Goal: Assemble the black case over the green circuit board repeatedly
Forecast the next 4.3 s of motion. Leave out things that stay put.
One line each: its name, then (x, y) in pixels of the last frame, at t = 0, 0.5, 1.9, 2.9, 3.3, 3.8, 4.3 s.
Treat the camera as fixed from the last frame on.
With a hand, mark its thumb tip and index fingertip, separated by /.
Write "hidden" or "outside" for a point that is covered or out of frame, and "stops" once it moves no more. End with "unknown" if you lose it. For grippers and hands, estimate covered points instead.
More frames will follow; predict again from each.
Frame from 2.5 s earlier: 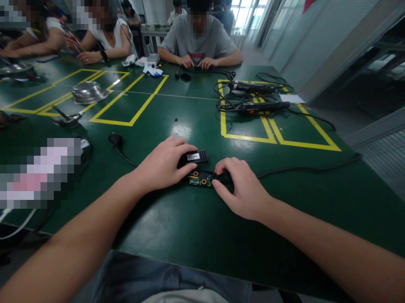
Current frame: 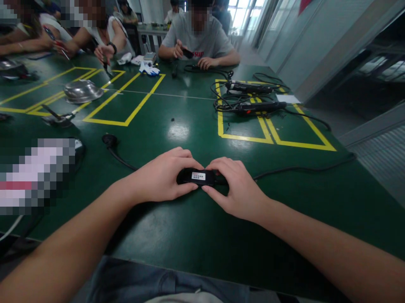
black case cover with white label: (199, 177) (198, 178) (186, 156) (186, 156) (186, 157) (198, 178) (198, 177)
left hand: (196, 185)/(204, 174) (195, 186)/(201, 175) (187, 182)/(180, 182) (180, 178)/(178, 184) (186, 164)/(191, 153) (195, 188)/(205, 176) (196, 187)/(203, 175)
right hand: (205, 185)/(204, 175) (202, 186)/(203, 178) (213, 182)/(213, 184) (216, 180)/(217, 185) (216, 185)/(212, 165) (207, 186)/(205, 176) (208, 186)/(206, 177)

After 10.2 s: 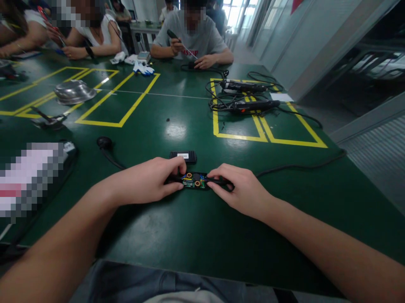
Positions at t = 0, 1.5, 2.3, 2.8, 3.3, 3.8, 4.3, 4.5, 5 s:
black case cover with white label: (184, 157) (194, 179) (181, 154) (177, 155) (177, 155) (178, 157) (194, 179) stops
left hand: (181, 186)/(182, 181) (187, 187)/(198, 176) (179, 162)/(183, 142) (185, 183)/(178, 180) (183, 182)/(179, 182) (183, 166)/(181, 162) (197, 188)/(203, 175) stops
right hand: (209, 183)/(206, 182) (208, 188)/(204, 177) (210, 185)/(209, 177) (209, 182)/(207, 182) (212, 182)/(210, 183) (212, 182)/(213, 186) (211, 189)/(206, 167) (207, 188)/(204, 175) (206, 188)/(204, 178)

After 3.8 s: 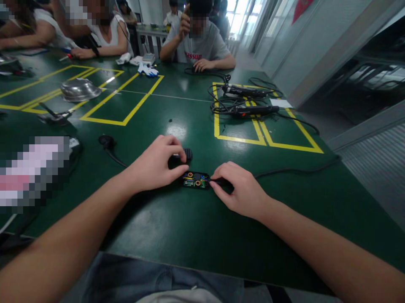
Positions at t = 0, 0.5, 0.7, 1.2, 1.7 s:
black case cover with white label: (180, 156) (195, 177) (196, 178) (197, 178) (182, 155)
left hand: (184, 165)/(183, 161) (197, 187)/(203, 175) (197, 186)/(203, 175) (197, 186)/(203, 176) (184, 161)/(186, 154)
right hand: (212, 181)/(213, 185) (211, 188)/(207, 167) (207, 187)/(204, 175) (206, 187)/(205, 177) (212, 182)/(210, 181)

